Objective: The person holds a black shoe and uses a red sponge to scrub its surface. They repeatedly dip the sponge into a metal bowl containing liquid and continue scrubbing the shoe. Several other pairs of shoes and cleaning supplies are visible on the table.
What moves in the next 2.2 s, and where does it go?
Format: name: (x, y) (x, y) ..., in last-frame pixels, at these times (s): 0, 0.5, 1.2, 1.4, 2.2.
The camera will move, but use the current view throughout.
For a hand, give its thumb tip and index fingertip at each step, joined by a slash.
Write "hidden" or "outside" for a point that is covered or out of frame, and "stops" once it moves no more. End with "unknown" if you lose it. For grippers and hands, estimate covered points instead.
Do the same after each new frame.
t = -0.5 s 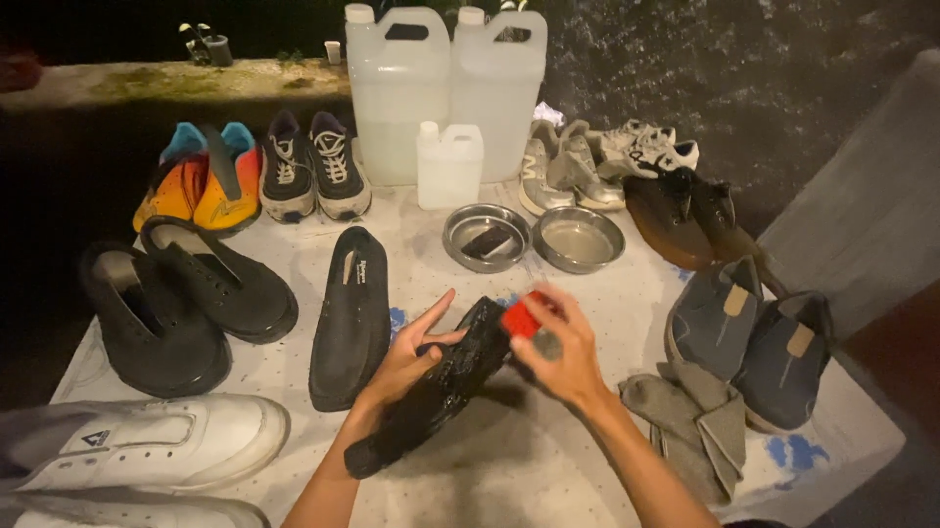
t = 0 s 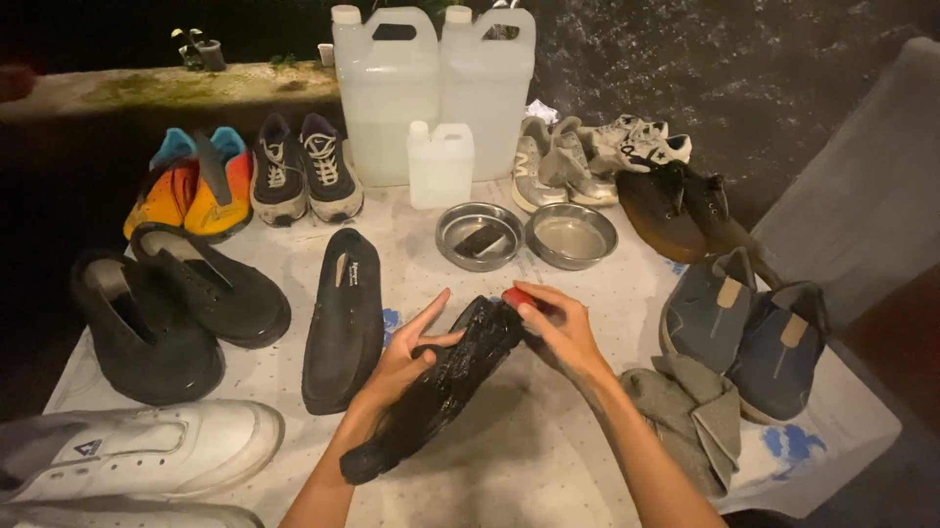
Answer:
right hand: (516, 307)/(515, 286) (522, 294)/(509, 286) (509, 301)/(507, 282) (511, 302)/(504, 284) (505, 290)/(500, 283)

